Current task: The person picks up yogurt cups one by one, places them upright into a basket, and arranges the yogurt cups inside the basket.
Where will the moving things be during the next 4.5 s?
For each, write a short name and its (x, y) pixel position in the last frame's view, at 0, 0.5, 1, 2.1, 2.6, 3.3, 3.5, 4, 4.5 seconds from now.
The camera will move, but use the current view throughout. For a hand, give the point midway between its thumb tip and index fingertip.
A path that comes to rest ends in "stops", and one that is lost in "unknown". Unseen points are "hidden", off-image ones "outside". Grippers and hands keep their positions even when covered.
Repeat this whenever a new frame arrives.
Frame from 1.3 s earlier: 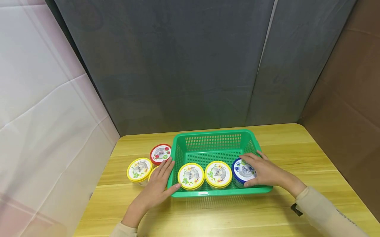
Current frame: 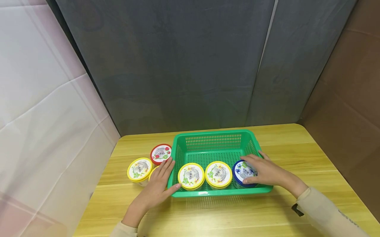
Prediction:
yogurt cup with yellow lid: (155, 173) (155, 173) (155, 173) (155, 173) (155, 173) (161, 178) (161, 179) (158, 181) (154, 181)
left hand: (169, 172) (169, 172) (166, 170) (153, 174) (155, 177) (156, 177) (155, 178) (152, 180) (146, 178)
right hand: (233, 168) (240, 163) (244, 167) (245, 171) stops

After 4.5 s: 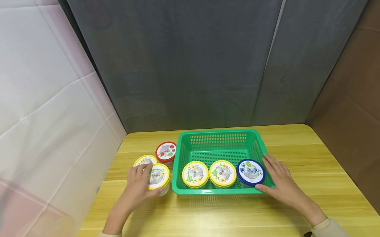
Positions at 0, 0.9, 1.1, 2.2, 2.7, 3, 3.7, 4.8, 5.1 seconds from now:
yogurt cup with yellow lid: (158, 178) (161, 158) (163, 153) (191, 136) (198, 141) (199, 144) (198, 148) stops
left hand: (151, 175) (153, 157) (155, 152) (184, 134) (190, 139) (191, 141) (191, 145) stops

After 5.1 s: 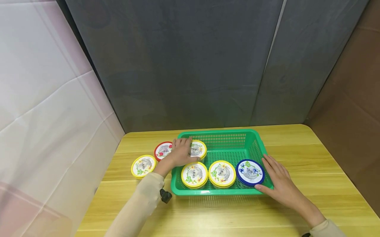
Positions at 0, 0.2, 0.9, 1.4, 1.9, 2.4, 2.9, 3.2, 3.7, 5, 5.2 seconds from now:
yogurt cup with yellow lid: (144, 167) (144, 167) (144, 167) (144, 167) (144, 167) (144, 167) (148, 166) (148, 166) (148, 166) (145, 148) (147, 144)
left hand: (188, 147) (187, 144) (158, 132) (145, 144) (142, 155) (142, 159) (143, 162) (142, 162) (142, 163) (142, 147) (144, 143)

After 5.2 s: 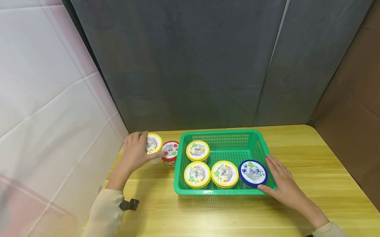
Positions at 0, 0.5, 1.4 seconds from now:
yogurt cup with yellow lid: (152, 145) (163, 134) hidden
left hand: (147, 142) (159, 132) unknown

